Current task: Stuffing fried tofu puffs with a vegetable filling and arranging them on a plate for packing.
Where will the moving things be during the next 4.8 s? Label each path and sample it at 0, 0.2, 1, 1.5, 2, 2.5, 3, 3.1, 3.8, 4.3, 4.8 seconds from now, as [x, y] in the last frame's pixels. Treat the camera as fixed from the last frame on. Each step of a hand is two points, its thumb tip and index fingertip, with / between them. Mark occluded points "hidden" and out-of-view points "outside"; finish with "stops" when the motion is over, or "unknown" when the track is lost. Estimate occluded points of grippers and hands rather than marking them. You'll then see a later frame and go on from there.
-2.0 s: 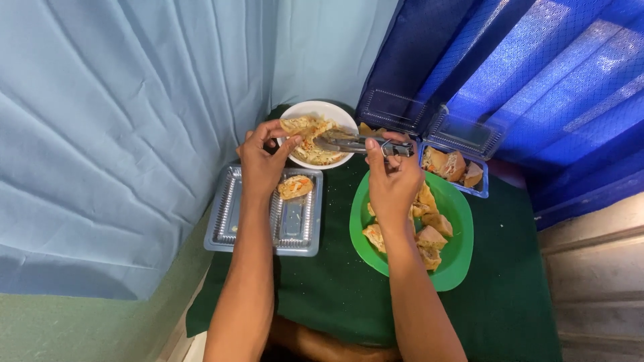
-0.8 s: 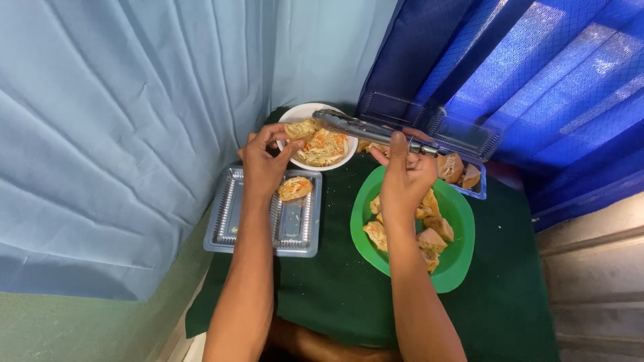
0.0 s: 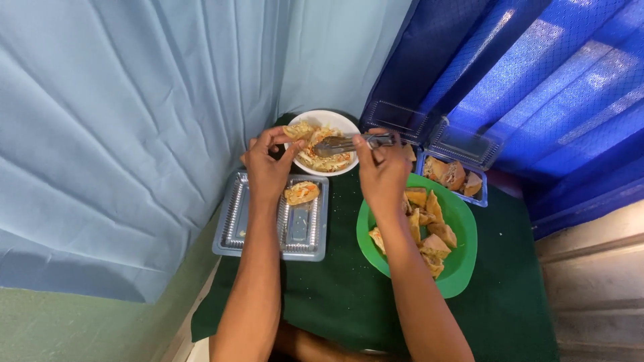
metal tongs: [353, 144] [365, 139] [377, 141] [377, 140] [375, 139] [377, 141] [372, 143] [384, 142] [384, 145] [379, 141] [392, 144]
fried tofu puff: [299, 132] [298, 131] [306, 136] [307, 136] [310, 139] [308, 137] [306, 137] [304, 134] stops
left hand: [304, 142]/[289, 132] [304, 143]/[288, 132] [308, 149]/[295, 136] [308, 149]/[297, 135] [309, 152]/[301, 137] [311, 150]/[302, 141] [310, 149]/[299, 138] [308, 144]/[296, 134] [306, 145]/[293, 134] stops
right hand: [356, 137]/[371, 134] [365, 137]/[379, 171] [403, 150]/[404, 148] [402, 151]/[406, 148] [391, 143]/[398, 137] [396, 144]/[405, 139] [388, 144]/[397, 139] [404, 150]/[408, 147] [398, 143]/[405, 141] [409, 143]/[411, 142] [404, 142]/[412, 141]

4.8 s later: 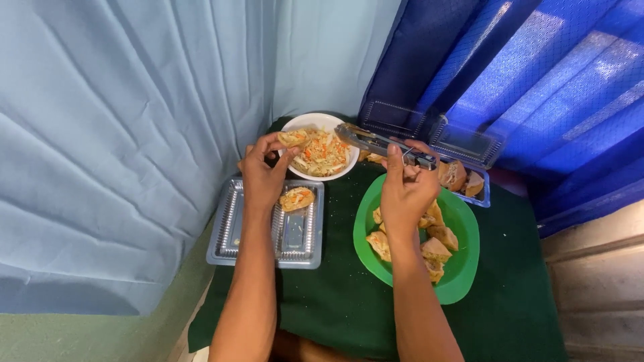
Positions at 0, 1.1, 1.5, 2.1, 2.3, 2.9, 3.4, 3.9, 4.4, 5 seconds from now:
metal tongs: [384, 147] [366, 137] [359, 143] [341, 145] [362, 145] [362, 148] [357, 148] [368, 147] [377, 143] [370, 137]
left hand: [297, 150]/[284, 139] [294, 149]/[280, 138] [292, 145]/[283, 136] [286, 142]/[276, 132] [287, 143]/[278, 133] [287, 142]/[278, 133] [289, 142]/[279, 134] [291, 142]/[279, 133] [296, 145]/[283, 134] [301, 151]/[288, 137]
right hand: [396, 145]/[405, 143] [372, 129]/[381, 129] [363, 132]/[371, 138] [341, 139]/[351, 141] [368, 137]/[375, 140] [363, 141]/[374, 141] [366, 138]/[375, 141] [374, 138]/[383, 140] [388, 137]/[393, 138] [397, 136]/[401, 133]

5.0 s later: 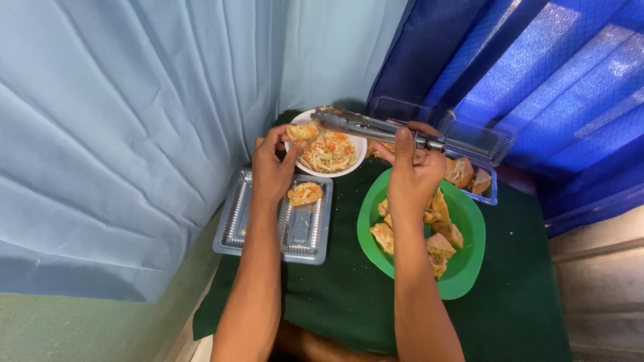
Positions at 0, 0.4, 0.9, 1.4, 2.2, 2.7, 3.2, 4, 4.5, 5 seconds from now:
right hand: [406, 129]/[409, 127] [405, 132]/[412, 128] [388, 132]/[394, 133] [406, 132]/[409, 127] [396, 131]/[399, 127] [394, 133]/[401, 128] [390, 133]/[397, 126] [382, 132]/[391, 133] [414, 131]/[416, 127] [410, 125]/[413, 120]

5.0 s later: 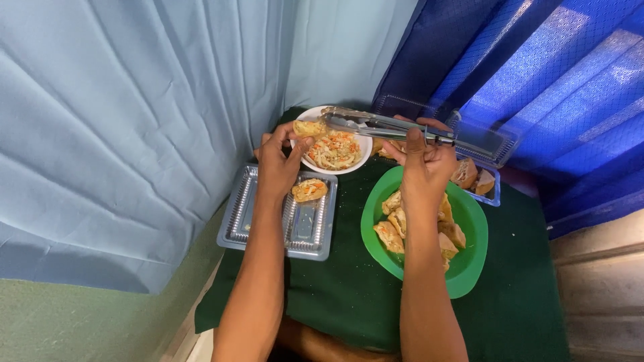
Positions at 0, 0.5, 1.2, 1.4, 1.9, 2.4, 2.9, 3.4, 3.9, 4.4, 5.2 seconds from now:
metal tongs: [387, 127] [378, 135] [386, 132] [383, 133] [385, 133] [386, 134] [384, 133] [391, 139] [389, 139] [376, 132] [388, 138]
right hand: [417, 125]/[420, 120] [398, 133]/[403, 127] [415, 132]/[419, 125] [412, 135]/[417, 127] [415, 136]/[420, 127] [413, 137]/[418, 129] [403, 136]/[411, 127] [400, 132]/[410, 131] [399, 136]/[407, 134] [412, 130]/[413, 130] [399, 132]/[410, 131]

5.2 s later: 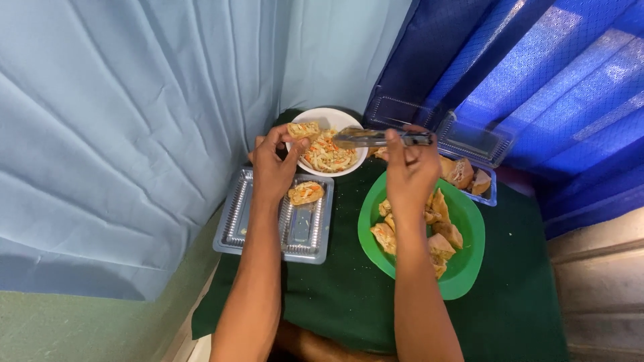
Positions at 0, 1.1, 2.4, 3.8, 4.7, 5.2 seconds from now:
right hand: [394, 132]/[405, 131] [419, 127]/[419, 128] [414, 132]/[420, 129] [415, 128]/[420, 122] [390, 135]/[399, 127] [407, 133]/[413, 126]

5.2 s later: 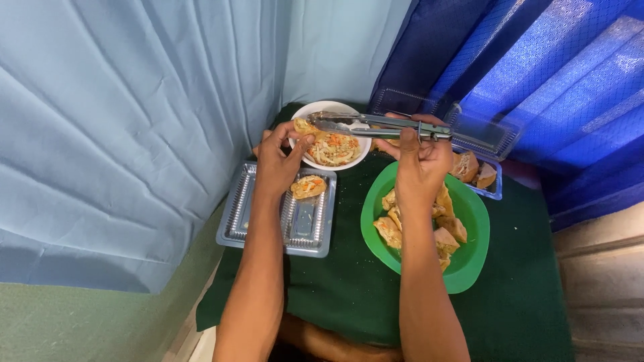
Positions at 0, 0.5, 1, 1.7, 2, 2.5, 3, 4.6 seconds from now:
metal tongs: [380, 126] [394, 123] [380, 121] [386, 119] [392, 118] [382, 125] [401, 120] hidden
fried tofu puff: [306, 128] [301, 122] [300, 120] [308, 124] [312, 127] [309, 130] [314, 128] [306, 195]
left hand: [311, 137]/[303, 127] [304, 133]/[291, 122] [303, 131]/[290, 118] [311, 139]/[302, 125] [313, 140]/[304, 124] [317, 142]/[308, 127] [316, 140]/[306, 126] [317, 201]/[295, 193]
right hand: [411, 126]/[417, 120] [421, 121]/[429, 117] [393, 112]/[402, 110] [416, 117]/[421, 107] [438, 113]/[434, 115] [420, 110]/[417, 117] [449, 107]/[442, 115] [366, 162]/[380, 160]

